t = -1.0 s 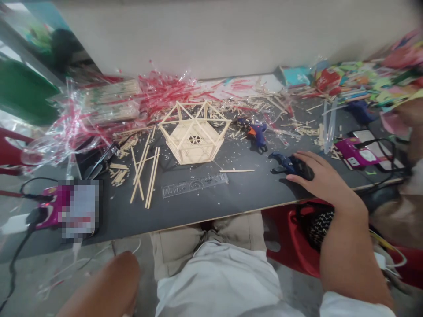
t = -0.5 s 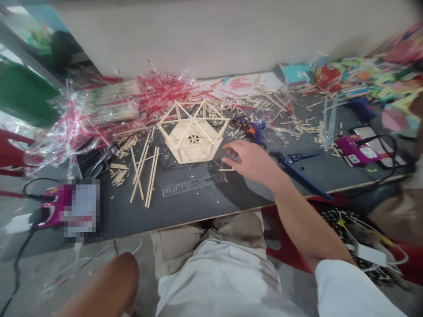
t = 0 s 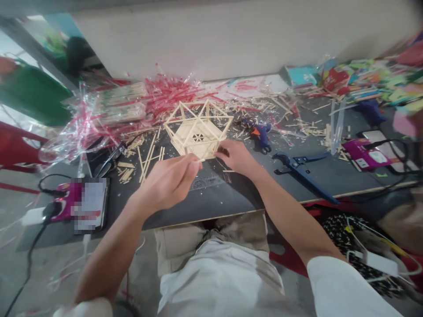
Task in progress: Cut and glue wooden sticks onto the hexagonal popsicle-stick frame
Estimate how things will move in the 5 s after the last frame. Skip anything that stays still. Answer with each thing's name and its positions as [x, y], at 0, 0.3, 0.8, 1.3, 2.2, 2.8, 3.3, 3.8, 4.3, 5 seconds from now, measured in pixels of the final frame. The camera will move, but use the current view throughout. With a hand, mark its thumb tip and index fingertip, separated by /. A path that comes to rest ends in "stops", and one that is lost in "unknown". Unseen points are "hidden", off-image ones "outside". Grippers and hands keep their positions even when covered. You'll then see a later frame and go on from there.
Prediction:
short wooden stick: [204, 159] [208, 157] [206, 161] [199, 152] stops
right hand: [214, 155]/[219, 157] [217, 153]/[225, 156] [209, 166]/[213, 166] [214, 155]/[217, 158] [212, 155]/[215, 157] [209, 154]/[216, 155] stops

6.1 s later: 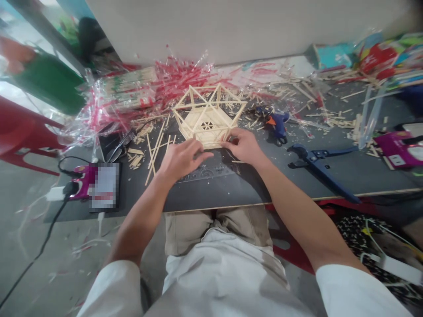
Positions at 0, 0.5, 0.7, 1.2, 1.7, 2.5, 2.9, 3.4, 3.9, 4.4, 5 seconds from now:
blue cutting pliers: [315, 160] [315, 160] [315, 160] [315, 160] [317, 162] [235, 158] [231, 160] [230, 160] [231, 158] [231, 158] [234, 161]
short wooden stick: [211, 144] [216, 141] [215, 138] [213, 142] [220, 153] [211, 150] stops
left hand: [208, 152]/[198, 151] [211, 147]/[216, 143] [209, 147]/[216, 144] [208, 148]/[215, 146] [221, 159]/[220, 162] [223, 152]/[224, 164] [217, 155]/[221, 164] [215, 155]/[219, 164] [214, 156]/[217, 165] [218, 154]/[217, 165] [219, 157]/[221, 167]
right hand: [220, 143]/[226, 145] [219, 142]/[225, 144] [219, 143]/[222, 143] [256, 150]/[257, 145] [313, 169]/[322, 149] [236, 172]/[227, 168] [233, 172]/[228, 164] [232, 172]/[230, 163] [235, 164]/[237, 178] [234, 163]/[238, 178] [237, 168]/[241, 177]

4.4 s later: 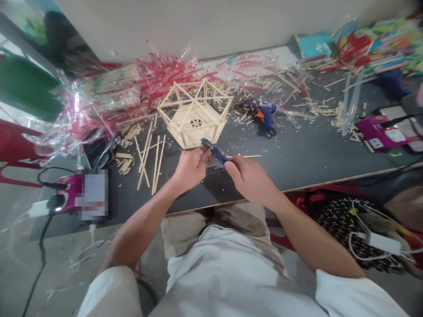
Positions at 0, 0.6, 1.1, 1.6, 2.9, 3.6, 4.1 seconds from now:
blue cutting pliers: [220, 157] [224, 158] [224, 158] [274, 148] [300, 150] stops
short wooden stick: [200, 149] [202, 149] [202, 148] [204, 144] [203, 146] [203, 147] [208, 156]
left hand: [208, 153]/[209, 164] [210, 156]/[213, 165] [207, 156]/[209, 162] [204, 151]/[209, 143] [202, 151]/[201, 155] [204, 152]/[201, 153] [208, 153]/[201, 165]
right hand: [225, 161]/[231, 174] [229, 165]/[234, 173] [229, 165]/[235, 174] [272, 155]/[274, 158] [214, 154]/[211, 153] [206, 153]/[208, 154] [210, 159]/[210, 158]

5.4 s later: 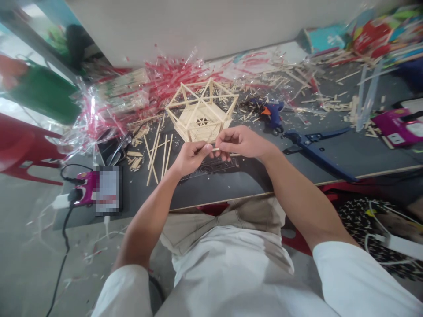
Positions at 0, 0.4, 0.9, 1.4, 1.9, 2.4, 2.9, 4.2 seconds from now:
short wooden stick: [215, 149] [214, 148] [212, 147] [200, 137] [205, 140] [205, 140] [204, 140] [208, 138]
left hand: [215, 146]/[210, 159] [215, 144]/[208, 160] [213, 143]/[209, 153] [182, 139]/[176, 142] [193, 145]/[193, 143] [192, 143]/[189, 145] [192, 142]/[189, 145] [207, 144]/[207, 141]
right hand: [216, 149]/[218, 150] [214, 150]/[216, 150] [214, 151]/[218, 147] [216, 141]/[221, 141] [215, 138]/[216, 140] [216, 138]/[216, 140] [217, 139]/[225, 132] [213, 138]/[218, 132]

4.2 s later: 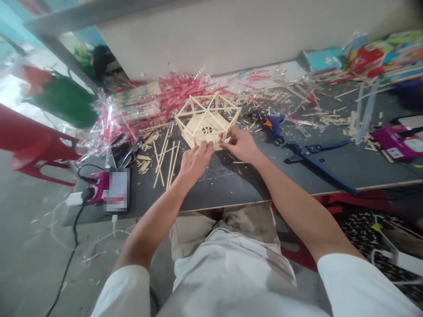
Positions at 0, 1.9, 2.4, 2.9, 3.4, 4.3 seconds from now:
blue hot glue gun with orange trigger: [275, 122] hidden [258, 126] [253, 128] [253, 128] [249, 128]

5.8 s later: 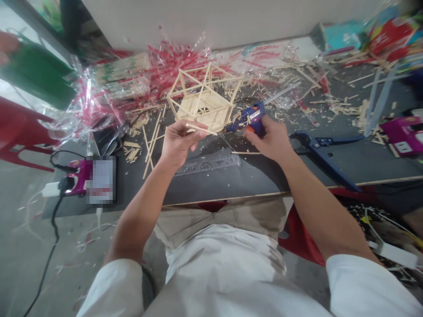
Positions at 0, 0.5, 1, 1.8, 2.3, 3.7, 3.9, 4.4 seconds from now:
blue hot glue gun with orange trigger: [252, 114] [253, 115] [253, 115] [252, 115] [268, 107] [285, 107] stops
short wooden stick: [202, 129] [203, 132] [203, 131] [203, 133] [202, 132] [205, 133] [202, 133] [207, 136]
left hand: [208, 134]/[201, 130] [208, 135]/[203, 132] [208, 136]/[203, 131] [209, 137]/[203, 133] [211, 136]/[204, 134] [217, 143]/[208, 140] stops
right hand: [244, 132]/[249, 125] [244, 132]/[250, 126] [245, 133]/[252, 130] [245, 133]/[250, 129] [253, 124]/[265, 124] [223, 142]/[224, 135] [210, 143]/[209, 129] [210, 143]/[209, 135]

